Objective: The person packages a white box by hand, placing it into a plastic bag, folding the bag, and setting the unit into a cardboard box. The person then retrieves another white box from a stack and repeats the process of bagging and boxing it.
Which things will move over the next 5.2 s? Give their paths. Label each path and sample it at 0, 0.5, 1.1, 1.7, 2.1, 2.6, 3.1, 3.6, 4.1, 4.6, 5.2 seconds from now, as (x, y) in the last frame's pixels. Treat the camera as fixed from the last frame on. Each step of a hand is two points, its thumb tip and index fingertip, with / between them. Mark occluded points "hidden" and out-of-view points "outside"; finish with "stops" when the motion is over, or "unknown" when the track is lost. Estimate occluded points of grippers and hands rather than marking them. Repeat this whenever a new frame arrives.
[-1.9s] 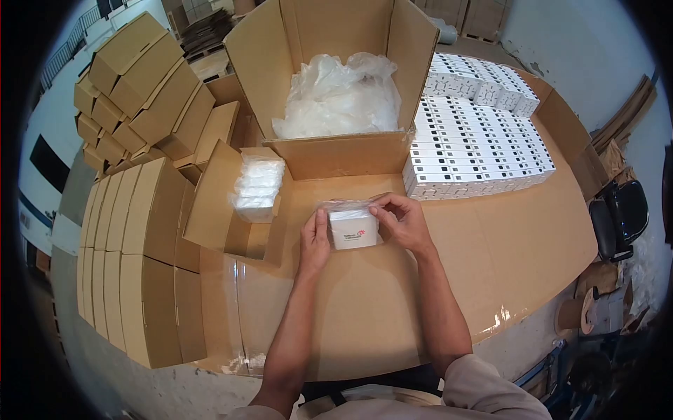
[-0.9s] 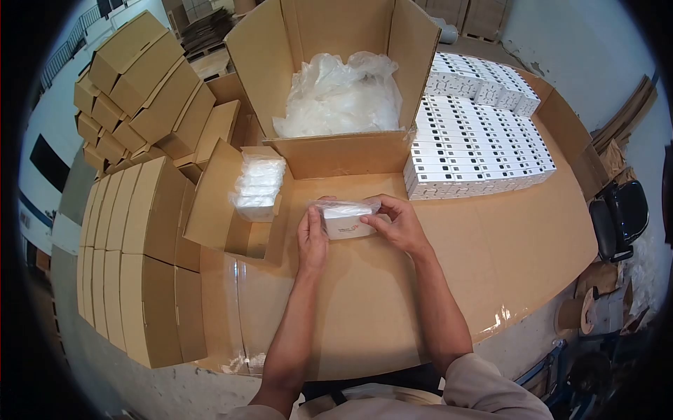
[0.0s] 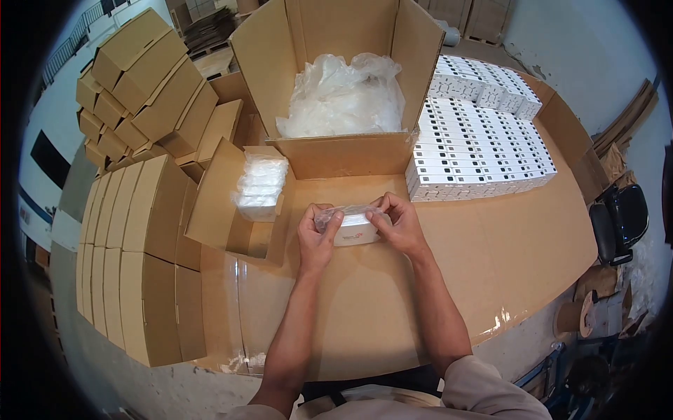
white box in clear plastic bag: (354, 227) (355, 227) (354, 227) (355, 217) (357, 220) (355, 220) (356, 218) (359, 211) (294, 189) (247, 203) (252, 213)
left hand: (340, 212)/(333, 216) (340, 213)/(333, 216) (339, 212)/(332, 216) (338, 217)/(315, 203) (351, 222)/(344, 208) (351, 221)/(341, 208) (348, 221)/(339, 206) (350, 239)/(319, 207) (334, 306)/(328, 285) (333, 306)/(328, 286) (331, 305)/(327, 290)
right hand: (367, 214)/(379, 218) (368, 214)/(375, 215) (366, 228)/(359, 214) (367, 220)/(368, 208) (368, 222)/(368, 210) (369, 221)/(368, 208) (370, 219)/(366, 199) (375, 212)/(379, 194) (321, 201)/(322, 182) (274, 207)/(263, 195) (267, 213)/(262, 207)

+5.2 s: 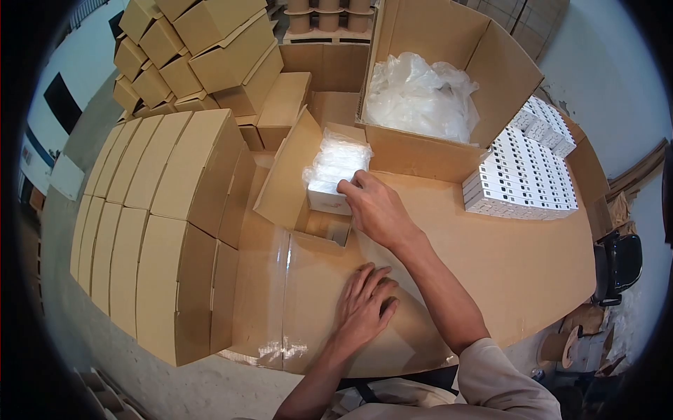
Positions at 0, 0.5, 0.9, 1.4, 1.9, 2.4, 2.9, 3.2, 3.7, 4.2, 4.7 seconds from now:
white box with red logo: hidden hidden hidden hidden (571, 148) (570, 152) (580, 157) (570, 173) (477, 199) (442, 199) (440, 193)
left hand: (395, 301)/(393, 285) (395, 300)/(393, 285) (403, 291)/(404, 274) (422, 224)/(421, 206) (427, 224)/(426, 201) (438, 220)/(434, 200) (438, 222)/(434, 201) (427, 228)/(426, 208) (415, 206)/(414, 198) (413, 198)/(412, 194) (414, 204)/(411, 190)
right hand: (351, 199)/(346, 191) (351, 200)/(346, 193) (414, 211)/(412, 187) (536, 172)/(543, 155) (566, 161)/(574, 144) (571, 157)/(574, 146) (577, 160)/(581, 154) (563, 182)/(568, 174) (470, 208)/(478, 196) (448, 215)/(450, 200) (448, 209)/(447, 202)

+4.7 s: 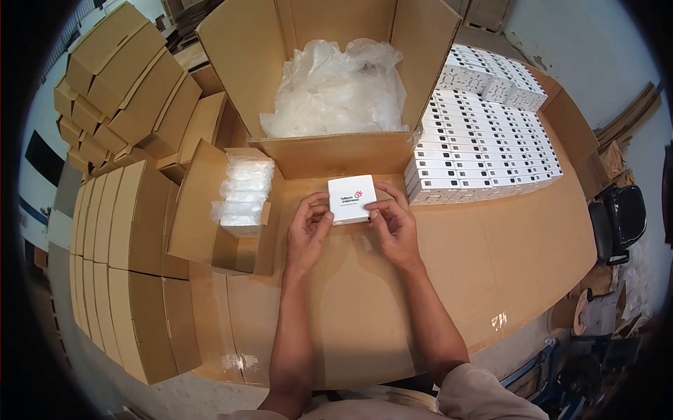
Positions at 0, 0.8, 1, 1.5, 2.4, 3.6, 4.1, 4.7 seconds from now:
clear plastic bag: hidden hidden hidden hidden (275, 61) (358, 238) (351, 244) (360, 243)
left hand: (331, 214)/(328, 198) (332, 222)/(328, 204) (331, 221)/(321, 194) (313, 109)/(313, 97) (268, 69)/(271, 68) (333, 226)/(339, 235) (324, 223)/(329, 224) (325, 225)/(332, 225)
right hand: (373, 213)/(370, 205) (371, 220)/(379, 197) (380, 223)/(381, 194) (387, 223)/(383, 195) (386, 222)/(383, 198) (377, 229)/(379, 237) (365, 237)/(371, 243) (388, 221)/(392, 219)

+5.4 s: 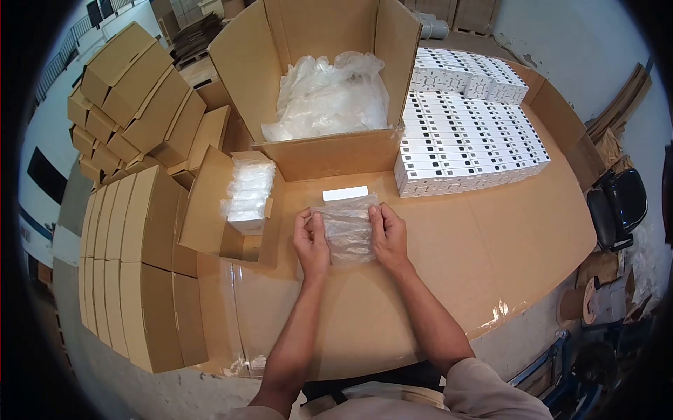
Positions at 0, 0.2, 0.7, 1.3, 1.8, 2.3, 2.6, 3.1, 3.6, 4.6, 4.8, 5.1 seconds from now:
clear plastic bag: (346, 231) (350, 231) (353, 231) (362, 226) (355, 224) (355, 218) (352, 234) (353, 237) (355, 229) (351, 230) (355, 234) (355, 238)
left hand: (315, 212)/(320, 214) (328, 217)/(337, 229) (324, 217)/(333, 233) (327, 222)/(328, 206) (337, 224)/(339, 223) (343, 222)/(346, 222) (328, 215)/(337, 219) (326, 216)/(339, 221) (333, 217)/(339, 219) (325, 215)/(336, 222) (338, 218)/(340, 220) (345, 221)/(342, 221)
right hand: (372, 206)/(374, 224) (373, 205)/(375, 221) (370, 207)/(378, 228) (386, 200)/(383, 223) (383, 207)/(372, 205) (377, 206)/(371, 208) (371, 208)/(371, 221) (375, 207)/(378, 222) (378, 203)/(380, 217) (372, 208)/(372, 215) (371, 209)/(374, 200) (369, 214)/(371, 204)

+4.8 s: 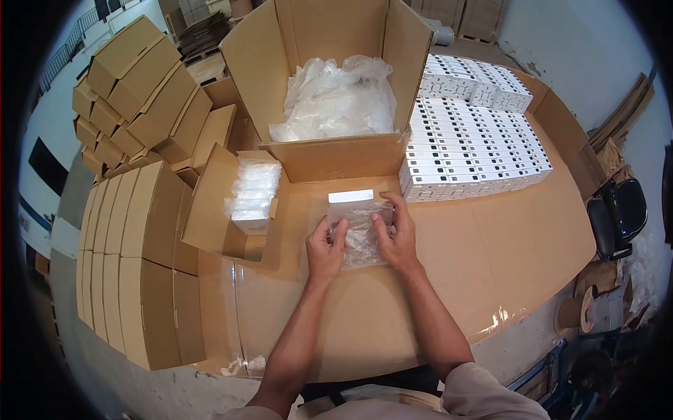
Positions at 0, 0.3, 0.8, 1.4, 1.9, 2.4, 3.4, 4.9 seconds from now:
clear plastic bag: (360, 237) (359, 241) (361, 241) (363, 249) (367, 246) (359, 238) (355, 236) (351, 222)
left hand: (343, 220)/(344, 223) (350, 223)/(347, 224) (354, 226)/(347, 227) (357, 229)/(352, 230) (370, 240)/(357, 232) (373, 245)/(357, 236) (371, 249)/(359, 236) (359, 240)/(350, 229)
right hand: (377, 213)/(380, 204) (375, 217)/(376, 208) (376, 219)/(377, 213) (375, 227)/(374, 222) (380, 229)/(382, 220) (369, 232)/(371, 222) (356, 217)/(351, 216) (369, 209)/(367, 190)

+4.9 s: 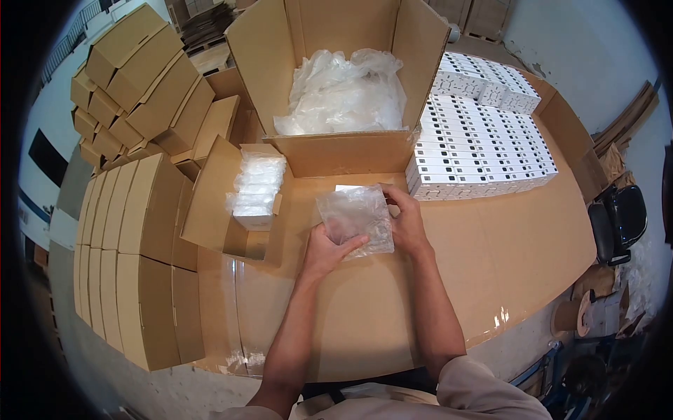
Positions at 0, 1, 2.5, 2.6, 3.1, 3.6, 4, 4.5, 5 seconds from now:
white box with red logo: (357, 195) (385, 167) (376, 200) (371, 200) (371, 207) (357, 199) (361, 201) (360, 218) (357, 226)
clear plastic bag: (357, 220) (369, 232) (370, 239) (369, 239) (370, 241) (358, 233) (361, 235) (359, 227) (355, 216)
left hand: (365, 239)/(356, 228) (374, 250)/(365, 236) (373, 249)/(364, 231) (373, 249)/(364, 231) (369, 238)/(362, 230) (345, 216)/(345, 209) (329, 209)/(347, 208) (327, 210)/(341, 208) (325, 208)/(342, 199)
right hand: (376, 207)/(375, 188) (409, 181)/(419, 176) (400, 186)/(405, 179) (397, 186)/(400, 180) (395, 188)/(399, 187) (372, 214)/(378, 177) (373, 215)/(378, 177) (374, 213)/(373, 195) (375, 208)/(376, 210)

